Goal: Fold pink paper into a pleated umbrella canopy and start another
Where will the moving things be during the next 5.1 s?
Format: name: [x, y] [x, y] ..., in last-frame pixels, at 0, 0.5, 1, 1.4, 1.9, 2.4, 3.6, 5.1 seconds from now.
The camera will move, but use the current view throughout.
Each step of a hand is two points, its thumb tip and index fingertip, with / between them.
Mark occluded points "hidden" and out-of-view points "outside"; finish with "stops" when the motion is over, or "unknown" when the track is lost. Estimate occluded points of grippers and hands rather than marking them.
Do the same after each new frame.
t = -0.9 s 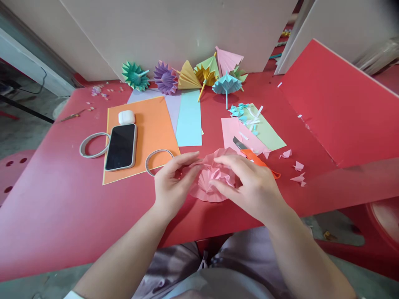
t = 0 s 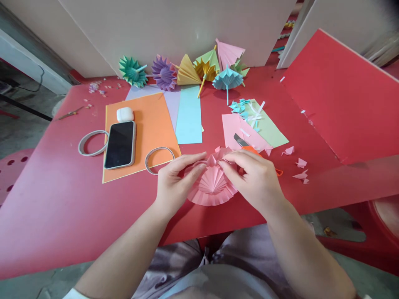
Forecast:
pink pleated paper canopy: [213, 179] [212, 181] [212, 183] [212, 185] [212, 187] [213, 185] [217, 185] [215, 171]
right hand: [224, 161]/[223, 167] [222, 166]/[215, 165] [223, 165]/[213, 164] [223, 165]/[213, 165] [222, 165]/[214, 165] [220, 165]/[219, 161] [224, 161]/[222, 161] [223, 168]/[223, 181]

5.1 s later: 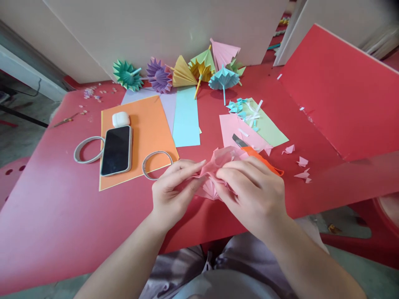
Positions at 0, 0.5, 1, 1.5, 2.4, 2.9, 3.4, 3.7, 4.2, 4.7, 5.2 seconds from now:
pink pleated paper canopy: [213, 175] [217, 171] [214, 171] [207, 177] [208, 178] [209, 178] [210, 177] [209, 177] [210, 177] [209, 179] [205, 179]
left hand: [203, 179]/[205, 163] [201, 181]/[207, 169] [202, 181]/[208, 169] [198, 189]/[194, 159] [188, 183]/[206, 170] [198, 184]/[210, 169] [200, 184]/[209, 168] [201, 183]/[210, 168] [202, 184]/[211, 171] [207, 190]/[198, 156] [203, 185]/[199, 157]
right hand: [221, 172]/[222, 185] [219, 177]/[221, 188] [220, 177]/[222, 187] [217, 178]/[221, 191] [217, 180]/[219, 189] [217, 177]/[216, 184] [218, 175]/[215, 182] [219, 175]/[217, 184] [220, 173]/[219, 184] [217, 175]/[221, 185] [211, 178]/[215, 186]

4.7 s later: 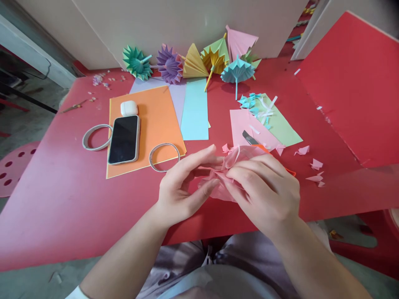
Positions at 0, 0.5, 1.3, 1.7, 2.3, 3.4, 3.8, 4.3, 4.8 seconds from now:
pink pleated paper canopy: [221, 174] [217, 174] [220, 174] [224, 176] [226, 177] [239, 183] [238, 182] [222, 177] [222, 172]
white tape backing strip: hidden hidden hidden hidden hidden [256, 157] [262, 144] hidden hidden
left hand: [218, 186]/[213, 150] [212, 181]/[215, 151] [208, 173]/[210, 145] [208, 171]/[212, 141] [206, 170]/[216, 147] [207, 176]/[228, 174] [208, 174]/[226, 172] [203, 169]/[219, 163] [209, 171]/[224, 154]
right hand: [228, 171]/[233, 182] [223, 174]/[227, 183] [232, 171]/[230, 181] [230, 168]/[229, 171] [239, 171]/[225, 165] [276, 150]/[270, 142] [268, 140]/[262, 133] [226, 173]/[228, 163] [231, 167]/[227, 168]

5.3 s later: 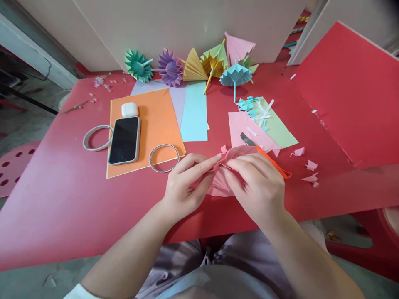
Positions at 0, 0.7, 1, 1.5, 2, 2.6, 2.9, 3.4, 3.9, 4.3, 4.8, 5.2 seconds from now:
pink pleated paper canopy: [221, 173] [222, 173] [221, 174] [221, 175] [222, 178] [222, 180] [222, 180] [223, 180] [225, 179] [229, 177] [230, 178] [224, 174]
left hand: [208, 171]/[225, 156] [214, 173]/[222, 166] [215, 174]/[223, 167] [206, 166]/[213, 166] [207, 170]/[217, 164] [209, 172]/[221, 167] [209, 172]/[221, 167] [210, 172]/[222, 168] [212, 171]/[218, 171] [213, 166]/[210, 169] [217, 167]/[215, 164] [210, 166]/[212, 165]
right hand: [228, 166]/[227, 169] [226, 166]/[229, 175] [225, 166]/[229, 174] [229, 167]/[227, 170] [230, 166]/[226, 168] [229, 164]/[229, 167] [231, 164]/[231, 167] [230, 165]/[231, 167] [229, 163]/[237, 155] [234, 162]/[239, 135] [237, 162]/[237, 141] [238, 161]/[236, 164]

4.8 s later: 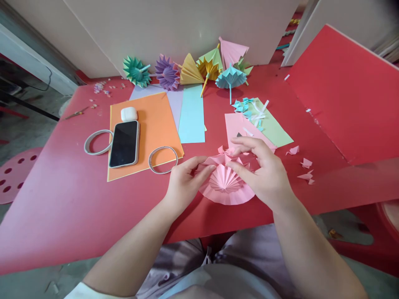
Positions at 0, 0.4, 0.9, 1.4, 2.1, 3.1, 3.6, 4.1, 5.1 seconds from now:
pink pleated paper canopy: [226, 177] [220, 174] [223, 182] [229, 188] [230, 193] [225, 184] [225, 185] [225, 185] [232, 182]
left hand: [214, 167]/[211, 165] [206, 166]/[208, 165] [209, 173]/[217, 170] [218, 182]/[224, 178] [218, 181]/[221, 179] [216, 179]/[222, 176] [215, 179]/[222, 175] [215, 179]/[223, 175] [212, 174]/[212, 172]
right hand: [232, 161]/[231, 141] [232, 161]/[230, 164] [236, 169]/[230, 176] [236, 173]/[229, 176] [230, 176]/[228, 181] [233, 168]/[229, 176] [234, 166]/[230, 175] [235, 166]/[229, 176] [251, 161]/[250, 165]

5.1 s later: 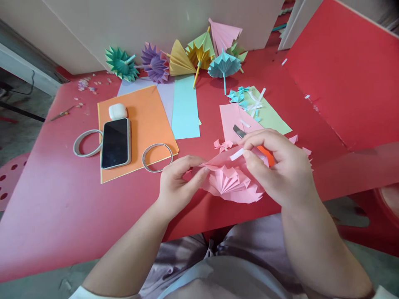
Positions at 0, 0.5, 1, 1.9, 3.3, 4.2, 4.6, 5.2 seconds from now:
pink pleated paper canopy: [228, 177] [232, 171] [228, 168] [217, 175] [218, 180] [222, 181] [222, 176] [221, 172]
white tape backing strip: [237, 154] [253, 143] [255, 134] hidden hidden hidden hidden hidden
left hand: [207, 170]/[208, 168] [205, 168]/[206, 166] [205, 165]/[205, 165] [210, 168]/[213, 160] [209, 171]/[214, 167] [213, 174]/[217, 171] [209, 170]/[212, 155] [208, 165]/[208, 165]
right hand: [247, 154]/[246, 158] [267, 136]/[264, 142] [259, 139]/[258, 129] [225, 161]/[228, 164] [227, 160]/[226, 162] [224, 165]/[216, 144] [230, 158]/[219, 142] [223, 163]/[225, 149]

